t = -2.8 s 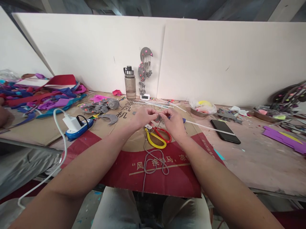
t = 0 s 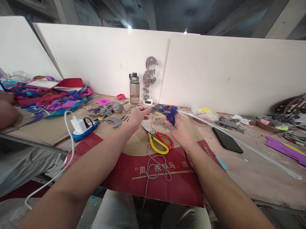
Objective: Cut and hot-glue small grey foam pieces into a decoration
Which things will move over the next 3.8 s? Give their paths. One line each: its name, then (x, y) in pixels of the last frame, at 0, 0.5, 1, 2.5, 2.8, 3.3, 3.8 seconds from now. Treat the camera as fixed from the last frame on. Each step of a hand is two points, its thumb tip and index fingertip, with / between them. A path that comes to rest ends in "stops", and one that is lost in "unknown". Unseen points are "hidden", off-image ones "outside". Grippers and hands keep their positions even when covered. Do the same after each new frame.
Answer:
small grey foam piece: (153, 110) (151, 110) (156, 112) (163, 117) stops
blue hot glue gun: (168, 112) (169, 112) (180, 123) (187, 128) stops
left hand: (154, 108)/(151, 110) (153, 107)/(149, 110) (155, 110)/(155, 110) (161, 117)/(160, 118) (162, 118)/(161, 118) (164, 118)/(164, 119) (164, 119)/(164, 120)
right hand: (166, 120)/(168, 110) (167, 120)/(168, 112) (180, 125)/(183, 125) (167, 116)/(166, 118) (166, 117)/(166, 120) (167, 116)/(164, 121) (165, 117)/(163, 122)

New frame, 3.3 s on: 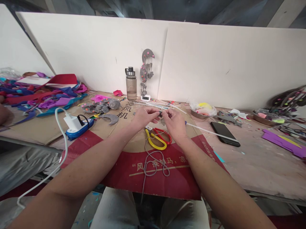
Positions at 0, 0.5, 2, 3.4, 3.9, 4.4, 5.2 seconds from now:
small grey foam piece: (161, 114) (160, 115) (160, 115) (126, 95) (144, 100) (147, 102) (150, 105)
blue hot glue gun: (185, 123) (185, 123) (185, 123) (185, 123) (176, 122) (173, 117) (166, 106)
long grey string: (154, 162) (154, 162) (153, 162) (161, 153) (156, 155) stops
left hand: (162, 113)/(161, 115) (161, 114)/(161, 115) (159, 112)/(159, 115) (127, 93)/(126, 95) (144, 100)/(142, 102) (147, 101)/(146, 103) (150, 103)/(147, 104)
right hand: (164, 111)/(162, 117) (162, 112)/(161, 118) (163, 113)/(163, 116) (172, 109)/(171, 115) (174, 122)/(177, 123) unknown

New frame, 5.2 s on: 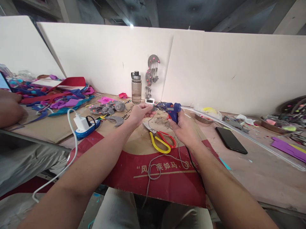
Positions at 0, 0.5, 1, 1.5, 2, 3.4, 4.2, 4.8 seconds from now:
small grey foam piece: (155, 108) (155, 108) (154, 107) (157, 110) (162, 114) (164, 118) (167, 118) (163, 118)
blue hot glue gun: (171, 110) (170, 110) (173, 108) (178, 126) (188, 127) stops
left hand: (155, 106)/(152, 108) (154, 107)/(152, 108) (153, 106)/(152, 108) (157, 109)/(156, 110) (160, 113)/(161, 115) (165, 116)/(164, 118) (167, 119)/(167, 120) (161, 117)/(161, 119)
right hand: (170, 118)/(170, 110) (169, 119)/(169, 111) (171, 117)/(171, 110) (180, 120)/(183, 122) (165, 118)/(168, 116) (168, 115)/(166, 120) (169, 114)/(166, 119) (165, 116)/(164, 120)

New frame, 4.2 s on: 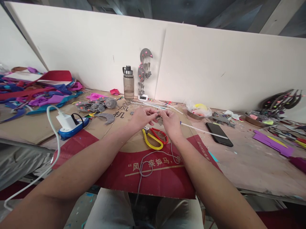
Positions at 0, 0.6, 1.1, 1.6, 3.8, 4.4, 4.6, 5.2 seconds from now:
long grey string: (154, 155) (154, 155) (154, 155) (154, 155) (166, 156) stops
left hand: (160, 115)/(160, 117) (154, 114)/(153, 116) (155, 114)/(155, 116) (158, 115)/(159, 117) (158, 114)/(156, 117) (155, 111)/(152, 113) (155, 113)/(152, 114) (157, 115)/(153, 115)

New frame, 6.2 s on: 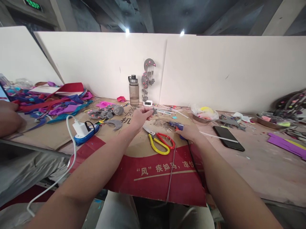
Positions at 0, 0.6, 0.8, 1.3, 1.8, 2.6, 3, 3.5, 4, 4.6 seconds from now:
small grey foam piece: (154, 111) (147, 102) (147, 101) (144, 103) (145, 104) (146, 106) stops
scissors with red and yellow handles: (158, 140) (158, 140) (158, 140) (157, 139) (163, 123) (165, 125) stops
long grey string: (173, 159) (173, 155) (161, 156) (151, 157) (149, 157) stops
left hand: (154, 112)/(153, 112) (148, 102)/(146, 102) (146, 101)/(143, 100) (144, 102)/(141, 103) (145, 104)/(143, 103) (147, 104)/(145, 107) (147, 104)/(147, 105) (147, 105)/(148, 105) (147, 105)/(147, 106) (148, 106)/(147, 108)
right hand: (175, 129)/(180, 131) (163, 125)/(163, 130) (160, 128)/(154, 134) (159, 144)/(158, 138) (161, 132)/(159, 119) (157, 122)/(159, 126) (158, 122)/(157, 127) (161, 121)/(157, 125) stops

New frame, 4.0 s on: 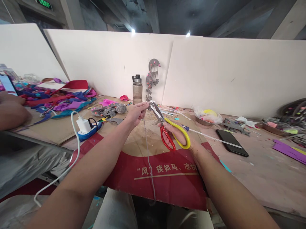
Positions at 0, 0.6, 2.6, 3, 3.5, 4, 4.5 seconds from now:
small grey foam piece: (150, 106) (150, 106) (149, 104) (166, 117) (163, 113) (156, 109) (155, 110)
blue hot glue gun: (185, 128) (185, 128) (185, 128) (185, 128) (185, 128) (183, 126) (183, 104)
scissors with red and yellow handles: (168, 126) (168, 126) (159, 139) (162, 140) stops
long grey string: (148, 156) (148, 157) (147, 157) (151, 163) (151, 160) (148, 160) (148, 159)
left hand: (150, 104)/(150, 106) (152, 105)/(150, 108) (150, 103)/(146, 105) (165, 116)/(161, 115) (163, 113)/(158, 117) (156, 109)/(153, 113) (156, 109)/(152, 113)
right hand: (164, 122)/(159, 126) (164, 121)/(158, 125) (161, 135)/(159, 135) (169, 118)/(167, 123) (177, 117)/(176, 123) (178, 129)/(182, 131) (174, 117)/(175, 116)

